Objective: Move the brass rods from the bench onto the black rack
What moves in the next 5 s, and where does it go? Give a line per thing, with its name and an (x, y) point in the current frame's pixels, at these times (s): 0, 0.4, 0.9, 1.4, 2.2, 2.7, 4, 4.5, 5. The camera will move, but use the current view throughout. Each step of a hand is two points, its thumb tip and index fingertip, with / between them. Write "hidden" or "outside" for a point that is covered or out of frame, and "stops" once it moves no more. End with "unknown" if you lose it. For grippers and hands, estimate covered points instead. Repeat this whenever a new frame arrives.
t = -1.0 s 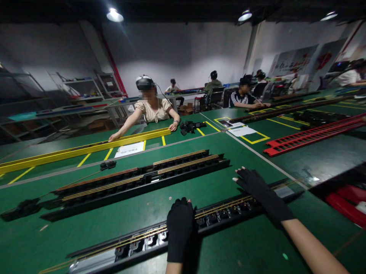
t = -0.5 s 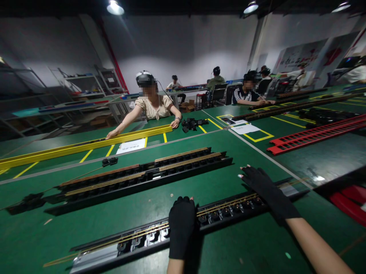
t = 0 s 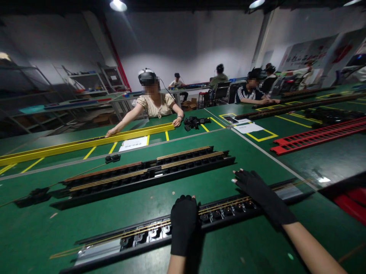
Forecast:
left hand: (193, 203)/(193, 206) (193, 203)/(193, 206) (192, 203)/(193, 206) (192, 204)/(193, 205) (192, 203)/(192, 206) (192, 201)/(192, 203) (203, 203)/(200, 197) (184, 205)/(183, 199) (176, 201)/(175, 192)
right hand: (245, 185)/(233, 182) (225, 188)/(219, 182) (216, 189)/(212, 184) (206, 193)/(204, 188) (201, 192)/(198, 189) (202, 185)/(196, 179) (212, 180)/(205, 182) (212, 181)/(205, 183) (216, 184)/(205, 185)

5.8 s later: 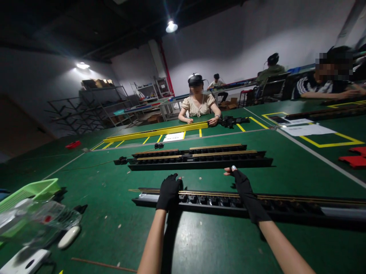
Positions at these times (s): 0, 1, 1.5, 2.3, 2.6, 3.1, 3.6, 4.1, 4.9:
left hand: (179, 181)/(181, 179) (181, 180)/(180, 177) (188, 183)/(189, 182) (203, 181)/(202, 177) (206, 181)/(204, 177) (216, 181)/(213, 178) (222, 183)/(220, 181) (231, 187)/(229, 184) (229, 188)/(228, 186)

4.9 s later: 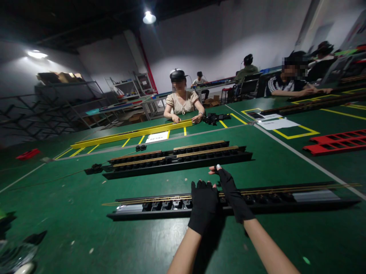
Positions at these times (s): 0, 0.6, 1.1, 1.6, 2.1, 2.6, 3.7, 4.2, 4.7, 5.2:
left hand: (214, 189)/(213, 186) (206, 187)/(205, 187) (182, 185)/(184, 176) (165, 189)/(168, 180) (156, 189)/(159, 182) (160, 187)/(162, 185) (186, 184)/(187, 180) (193, 181)/(193, 181) (200, 184)/(199, 185) (206, 186)/(206, 187)

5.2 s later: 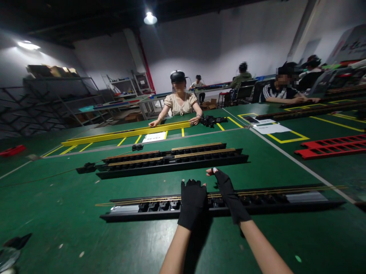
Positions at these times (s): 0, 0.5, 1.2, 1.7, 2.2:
left hand: (205, 186)/(205, 188) (212, 188)/(211, 189) (218, 190)/(216, 189) (220, 195)/(219, 191) (222, 195)/(223, 191)

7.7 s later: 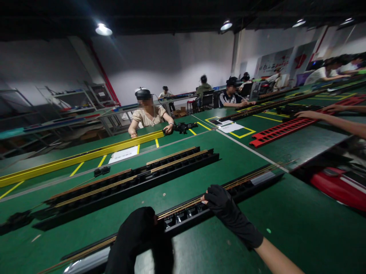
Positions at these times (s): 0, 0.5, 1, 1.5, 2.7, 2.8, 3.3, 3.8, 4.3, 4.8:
long thin brass rod: (180, 207) (176, 209) (178, 211) (185, 209) (190, 208) stops

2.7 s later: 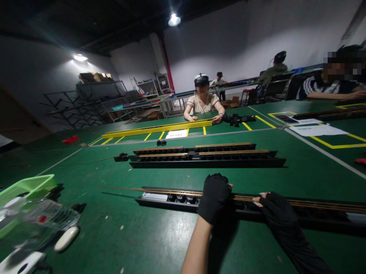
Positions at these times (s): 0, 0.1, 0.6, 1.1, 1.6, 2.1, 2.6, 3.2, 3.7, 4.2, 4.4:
right hand: (260, 202)/(255, 200) (260, 202)/(255, 200) (257, 203)/(252, 201) (258, 204)/(255, 201) (259, 205)/(256, 202) (258, 204)/(255, 201) (259, 204)/(256, 201) (259, 203)/(255, 201) (259, 201)/(255, 200) (261, 203)/(256, 197) (253, 200)/(248, 189)

